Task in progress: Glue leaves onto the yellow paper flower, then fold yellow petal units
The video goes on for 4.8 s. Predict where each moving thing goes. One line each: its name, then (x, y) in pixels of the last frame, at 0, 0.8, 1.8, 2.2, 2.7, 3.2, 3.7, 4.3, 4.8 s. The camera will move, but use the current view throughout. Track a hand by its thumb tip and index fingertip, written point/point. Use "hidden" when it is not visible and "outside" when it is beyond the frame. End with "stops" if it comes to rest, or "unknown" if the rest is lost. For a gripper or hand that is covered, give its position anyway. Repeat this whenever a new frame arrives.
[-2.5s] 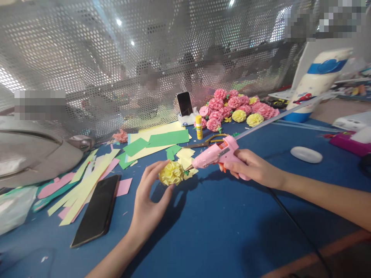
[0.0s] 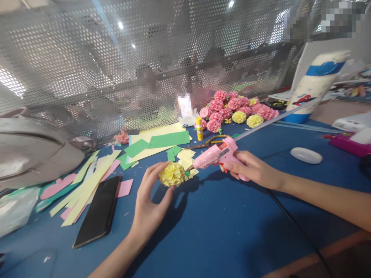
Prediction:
yellow paper flower with green leaves: (173, 175) (176, 177) (177, 179) (177, 179) (177, 179) (180, 180) (184, 187) stops
left hand: (171, 184)/(170, 165) (175, 187)/(174, 167) (173, 188)/(176, 170) (174, 187)/(176, 170) (175, 187)/(175, 169) (181, 188)/(178, 171) (182, 193)/(184, 177) (183, 195)/(184, 176) (182, 197)/(184, 178)

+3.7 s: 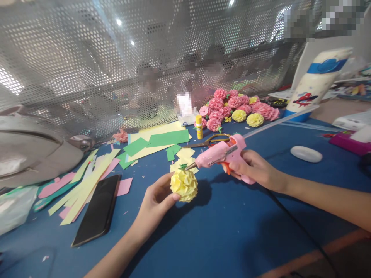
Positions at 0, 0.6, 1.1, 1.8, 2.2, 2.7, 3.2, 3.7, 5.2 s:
yellow paper flower with green leaves: (184, 185) (185, 185) (186, 186) (183, 184) (183, 184) (184, 184) (184, 183) (165, 169) (163, 166)
pink hot glue gun: (226, 154) (226, 153) (226, 153) (225, 152) (226, 153) (225, 153) (224, 153) (231, 136) (233, 147)
left hand: (182, 192)/(184, 176) (183, 193)/(184, 175) (182, 196)/(184, 177) (178, 189)/(183, 174) (180, 189)/(183, 174) (182, 190)/(183, 175) (183, 192)/(181, 173) (158, 169)/(169, 167) (161, 170)/(162, 162)
right hand: (229, 164)/(227, 173) (228, 163)/(230, 174) (228, 162)/(228, 173) (229, 161)/(227, 172) (229, 163)/(226, 173) (228, 162)/(226, 173) (226, 163)/(225, 172) (230, 136)/(228, 149) (232, 150)/(250, 161)

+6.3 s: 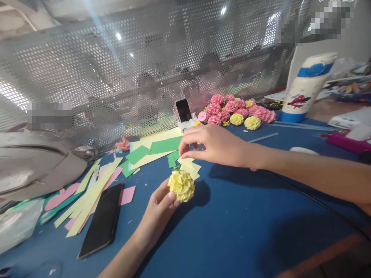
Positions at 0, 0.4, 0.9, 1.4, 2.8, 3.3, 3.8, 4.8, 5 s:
yellow paper flower with green leaves: (181, 185) (184, 188) (176, 181) (172, 181) stops
left hand: (174, 190)/(182, 180) (179, 195)/(183, 177) (180, 193)/(171, 170) (175, 191)/(166, 173) (172, 192)/(168, 175) stops
right hand: (182, 156)/(185, 157) (180, 166)/(184, 166) (184, 171)/(185, 172) (183, 185)/(184, 174) (182, 191)/(188, 177) stops

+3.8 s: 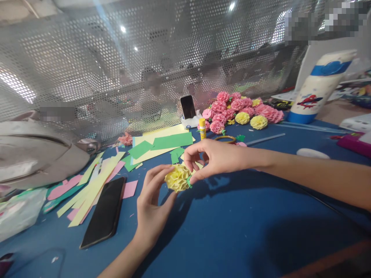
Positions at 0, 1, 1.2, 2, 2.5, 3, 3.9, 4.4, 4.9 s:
yellow paper flower with green leaves: (178, 178) (178, 178) (178, 178) (178, 178) (178, 178) (178, 178) (186, 188) (187, 190) (182, 182)
left hand: (177, 188)/(174, 170) (178, 188)/(175, 171) (178, 188)/(175, 170) (179, 187)/(174, 169) (178, 188)/(174, 169) (179, 188)/(174, 169) (182, 196)/(185, 177) (181, 198)/(185, 179) (175, 189)/(181, 175)
right hand: (189, 188)/(194, 174) (189, 189)/(194, 174) (189, 189)/(194, 174) (189, 185)/(189, 174) (189, 183)/(188, 176) (189, 182)/(188, 176) (184, 164)/(185, 164) (184, 168)/(185, 168) (192, 124)/(175, 144)

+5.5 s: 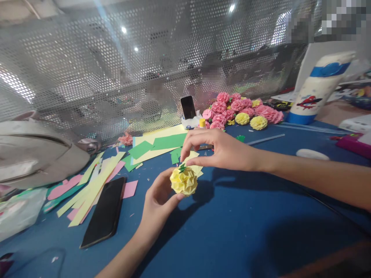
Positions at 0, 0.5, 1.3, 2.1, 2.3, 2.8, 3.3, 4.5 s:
right hand: (186, 165)/(185, 163) (185, 168)/(186, 166) (188, 171)/(186, 168) (186, 170)/(188, 170) (186, 170)/(188, 170) (187, 169)/(188, 170) (186, 163)/(186, 165) (187, 163)/(188, 169)

